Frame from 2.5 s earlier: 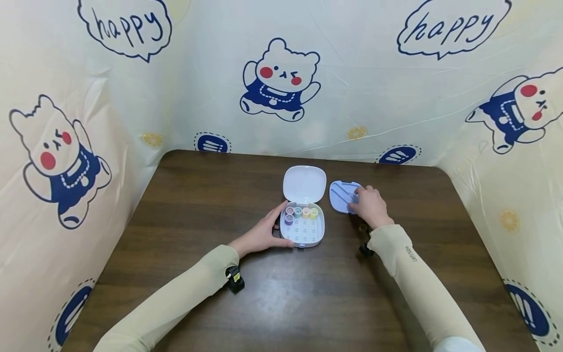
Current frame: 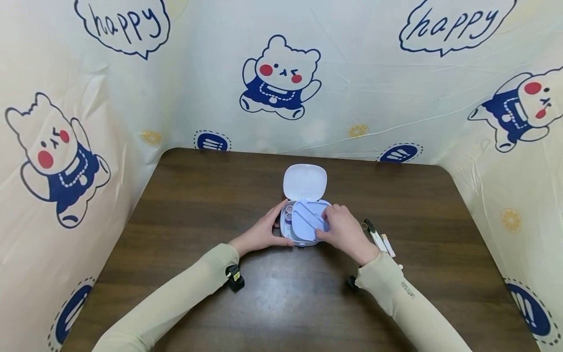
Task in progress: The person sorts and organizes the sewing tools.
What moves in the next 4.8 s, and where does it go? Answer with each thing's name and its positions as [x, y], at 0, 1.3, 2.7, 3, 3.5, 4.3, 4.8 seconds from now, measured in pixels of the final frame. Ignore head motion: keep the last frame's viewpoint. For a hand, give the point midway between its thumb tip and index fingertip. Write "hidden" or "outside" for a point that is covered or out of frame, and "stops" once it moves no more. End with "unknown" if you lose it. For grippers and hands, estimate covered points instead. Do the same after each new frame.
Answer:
right hand: [312, 227] [301, 228] [320, 226] [337, 227] [370, 235] [394, 266] [393, 265]

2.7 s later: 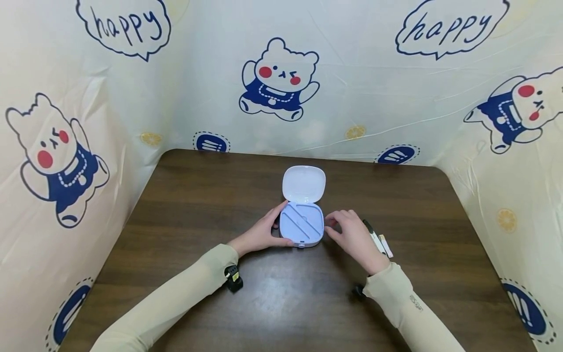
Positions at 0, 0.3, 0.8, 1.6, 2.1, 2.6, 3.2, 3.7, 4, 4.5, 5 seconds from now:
small white button: [398, 267] [398, 267] [398, 267] [397, 265] [398, 264] [397, 262] [397, 260] [397, 259] [397, 257] [398, 254] [397, 252]
right hand: [318, 226] [335, 227] [368, 235] [392, 266] [391, 265] [392, 263] [391, 261] [391, 261] [392, 259] [391, 255] [391, 253]

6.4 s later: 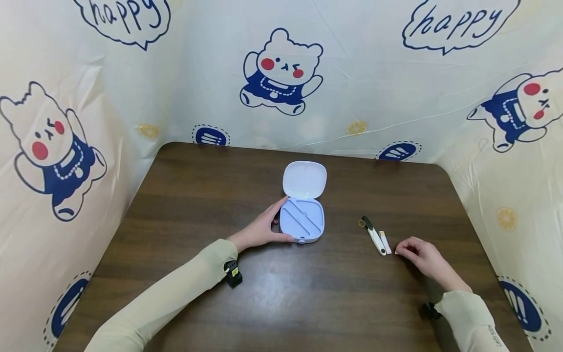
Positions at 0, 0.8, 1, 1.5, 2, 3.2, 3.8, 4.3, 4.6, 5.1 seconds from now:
small white button: [397, 253] [361, 228] [353, 222] [331, 212] [315, 209] stops
right hand: [390, 252] [355, 227] [346, 221] [324, 210] [308, 210] [318, 208] [349, 218] [368, 226] [376, 234] [379, 247]

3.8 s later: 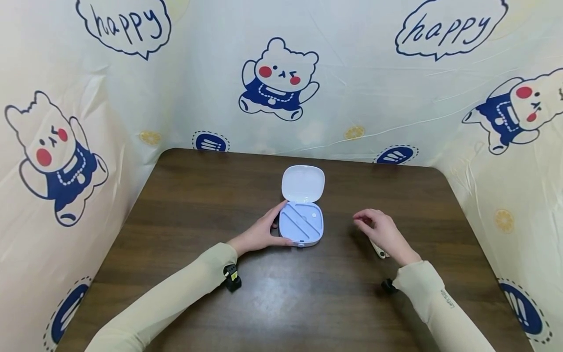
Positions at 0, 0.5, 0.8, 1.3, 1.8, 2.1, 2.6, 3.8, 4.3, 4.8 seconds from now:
small white needle case with gold tip: [385, 247] [385, 247] [385, 247] [384, 244] [383, 244] [384, 240] [383, 237] [360, 223] [339, 221] [312, 224]
right hand: [347, 221] [366, 229] [374, 237] [378, 249] [381, 256] [382, 253] [383, 250] [363, 231] [341, 228] [314, 230]

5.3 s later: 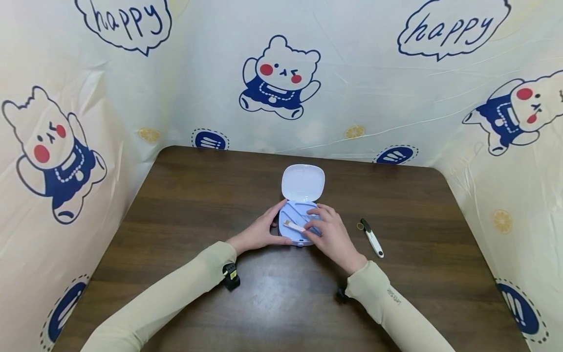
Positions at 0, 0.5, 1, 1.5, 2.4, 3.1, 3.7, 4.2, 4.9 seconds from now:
right hand: [296, 233] [291, 236] [292, 236] [308, 234] [340, 237] [370, 243] [371, 248] [373, 249] [372, 244]

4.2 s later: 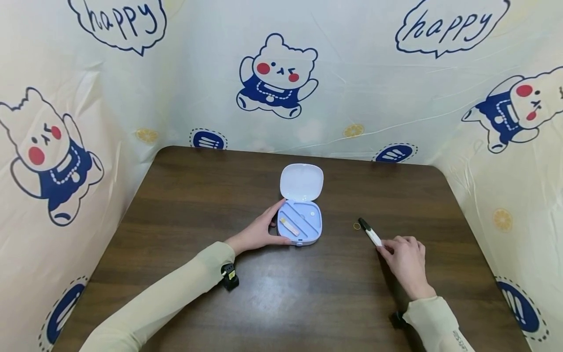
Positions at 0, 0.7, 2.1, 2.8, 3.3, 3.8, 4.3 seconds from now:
white thread snips with black cap: [371, 235] [371, 230] [341, 222] [316, 216] [302, 218] stops
right hand: [372, 248] [371, 244] [341, 234] [317, 229] [303, 228] stops

